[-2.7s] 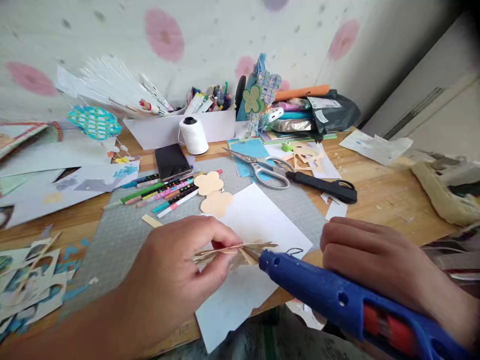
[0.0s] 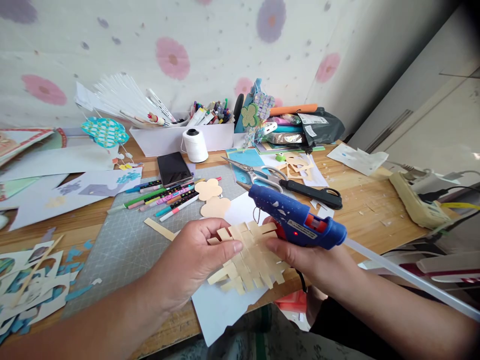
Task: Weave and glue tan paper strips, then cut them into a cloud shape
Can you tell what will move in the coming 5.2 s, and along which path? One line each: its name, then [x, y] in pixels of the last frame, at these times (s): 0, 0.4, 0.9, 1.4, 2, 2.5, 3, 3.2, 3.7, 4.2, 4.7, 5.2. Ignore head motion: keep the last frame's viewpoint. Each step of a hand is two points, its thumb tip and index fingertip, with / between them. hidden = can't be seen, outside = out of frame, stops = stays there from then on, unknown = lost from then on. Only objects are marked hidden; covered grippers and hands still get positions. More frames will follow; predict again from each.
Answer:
woven tan paper mat: [246, 258] [221, 226] [234, 226] [235, 227] [236, 228] [238, 230] [240, 229] [245, 236] [254, 261] [251, 263] [246, 267] [239, 249]
blue hot glue gun: [296, 218] [353, 241] [341, 264] [328, 264] [325, 263] [324, 256] [335, 226] [339, 213] [307, 217] [294, 218] [282, 218] [323, 212]
left hand: [244, 240]/[240, 241] [217, 223]/[228, 228] [216, 229]/[230, 230] [222, 234]/[232, 236] [223, 236]/[233, 236] [225, 237]/[237, 235] [221, 236]/[238, 235] [229, 237]/[246, 240] [243, 249]/[245, 242] [236, 264]/[251, 245] [242, 246]/[238, 258] [231, 232]/[232, 239]
right hand: [267, 238]/[267, 228] [316, 254]/[321, 254] [324, 277]/[314, 273] [319, 282]/[316, 278] [311, 279]/[319, 280] [314, 277]/[323, 279] unknown

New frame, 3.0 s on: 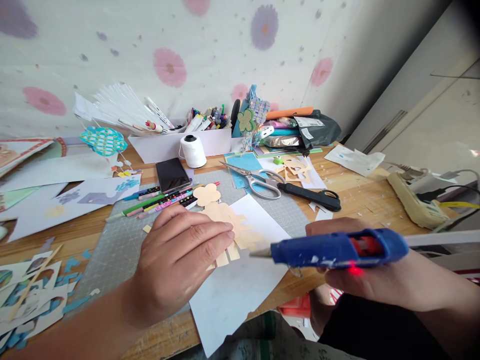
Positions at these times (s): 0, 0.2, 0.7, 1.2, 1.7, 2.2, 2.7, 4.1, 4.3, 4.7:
woven tan paper mat: [238, 236] [242, 243] [252, 268] [249, 270] [245, 274] [238, 255] [227, 223] [225, 234] [226, 236] [243, 266]
blue hot glue gun: [332, 231] [336, 218] [304, 222] [292, 222] [280, 223] [320, 217] [312, 252] [314, 271] [313, 270] [318, 221]
left hand: [219, 243]/[236, 241] [227, 244]/[244, 247] [242, 256]/[244, 248] [234, 271]/[249, 251] [240, 252]/[237, 265] [230, 238]/[231, 246] [212, 229]/[223, 233] [213, 230]/[223, 235] [215, 232]/[222, 238] [235, 233]/[230, 242]

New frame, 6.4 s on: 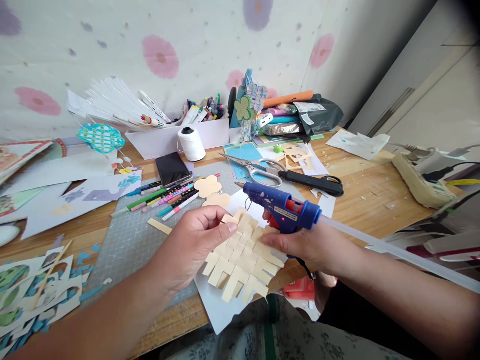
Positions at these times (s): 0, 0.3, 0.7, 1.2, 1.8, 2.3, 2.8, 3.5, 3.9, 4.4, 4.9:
woven tan paper mat: [243, 258] [242, 262] [242, 261] [241, 242] [239, 242] [236, 222] [232, 219] [233, 220] [233, 218] [238, 231] [243, 245]
blue hot glue gun: [281, 207] [280, 204] [274, 199] [284, 197] [285, 200] [303, 212] [301, 236] [307, 246] [304, 251] [343, 215] [300, 201]
left hand: [239, 224]/[231, 232] [240, 226]/[230, 239] [238, 225]/[230, 236] [238, 216]/[235, 220] [239, 219]/[237, 224] [227, 213]/[222, 236] [223, 212]/[227, 228] [225, 216]/[231, 225] [222, 217]/[226, 232] unknown
right hand: [264, 238]/[267, 221] [259, 233]/[264, 216] [256, 226]/[262, 212] [267, 223]/[269, 210] [264, 226]/[268, 212] [284, 233]/[288, 230] [292, 252]/[291, 251] [303, 258]/[301, 258] [295, 249]/[298, 253] [305, 223]/[314, 229] [271, 223]/[277, 209]

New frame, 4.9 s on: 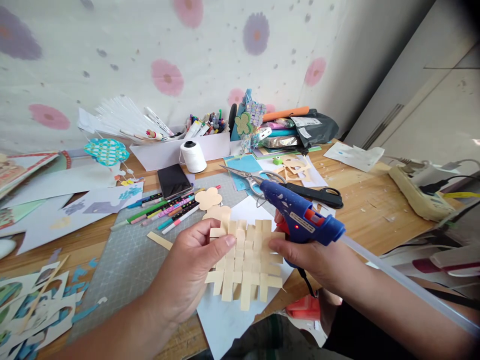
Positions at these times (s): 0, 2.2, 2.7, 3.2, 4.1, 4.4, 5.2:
woven tan paper mat: [245, 261] [240, 234] [239, 235] [240, 235] [232, 237] stops
blue hot glue gun: [300, 215] [328, 254] [324, 253] [359, 219] [328, 233] [310, 243] [307, 259]
left hand: [241, 235]/[235, 235] [220, 245]/[242, 236] [219, 250]/[236, 240] [221, 240]/[239, 234] [220, 230]/[221, 239] [216, 228]/[224, 232] [220, 229]/[225, 234]
right hand: [273, 238]/[278, 222] [311, 278]/[321, 284] [310, 269]/[322, 271] [317, 242]/[317, 236] [294, 249]/[294, 243] [291, 255]/[293, 259] [300, 272]/[301, 276]

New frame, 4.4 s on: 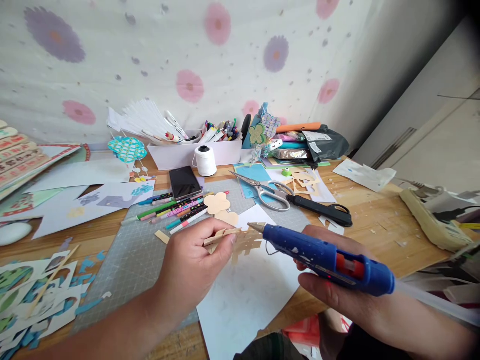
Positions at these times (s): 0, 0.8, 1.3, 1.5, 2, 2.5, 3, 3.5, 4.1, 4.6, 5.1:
woven tan paper mat: [241, 241] [244, 243] [244, 242] [244, 243] [255, 264] [249, 270] [253, 271] [251, 273] [235, 234] [241, 232] [242, 233]
blue hot glue gun: [325, 259] [321, 276] [320, 282] [317, 283] [315, 230] [304, 232] [304, 224] [305, 229] [329, 272] [318, 274] [313, 271]
left hand: [229, 233]/[236, 238] [233, 234]/[237, 240] [234, 235]/[238, 239] [233, 236]/[237, 241] [252, 241]/[251, 232] [251, 244]/[245, 247] [253, 247]/[241, 254] [257, 251]/[251, 253] [229, 235]/[239, 234] [232, 245]/[244, 241] [234, 245]/[245, 247]
right hand: [304, 270]/[306, 274] [312, 288]/[315, 292] [315, 292]/[316, 291] [310, 289]/[314, 290] [282, 250]/[290, 237] [276, 254]/[284, 241] [278, 248]/[282, 233] [278, 251]/[280, 235] [310, 289]/[312, 288] [307, 291]/[314, 292] [303, 288]/[322, 294]

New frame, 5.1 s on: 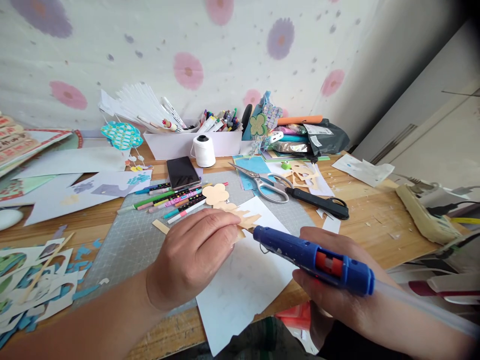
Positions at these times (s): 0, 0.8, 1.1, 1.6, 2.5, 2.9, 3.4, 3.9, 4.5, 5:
woven tan paper mat: [240, 222] [246, 224] [240, 229] [239, 231] [239, 230] [240, 232] [242, 246] [252, 266] [246, 266] [244, 264]
blue hot glue gun: [310, 259] [349, 244] [339, 245] [324, 247] [323, 275] [327, 281] [353, 252] [295, 212] [286, 212] [280, 215]
left hand: [232, 234]/[243, 236] [233, 236]/[244, 247] [230, 226]/[228, 234] [232, 224]/[228, 230] [232, 227]/[231, 234] [230, 230]/[230, 237] [239, 226]/[228, 233] [252, 241]/[239, 246] [255, 240]/[246, 234] [252, 240]/[244, 234]
right hand: [300, 275]/[317, 281] [332, 266]/[335, 259] unknown

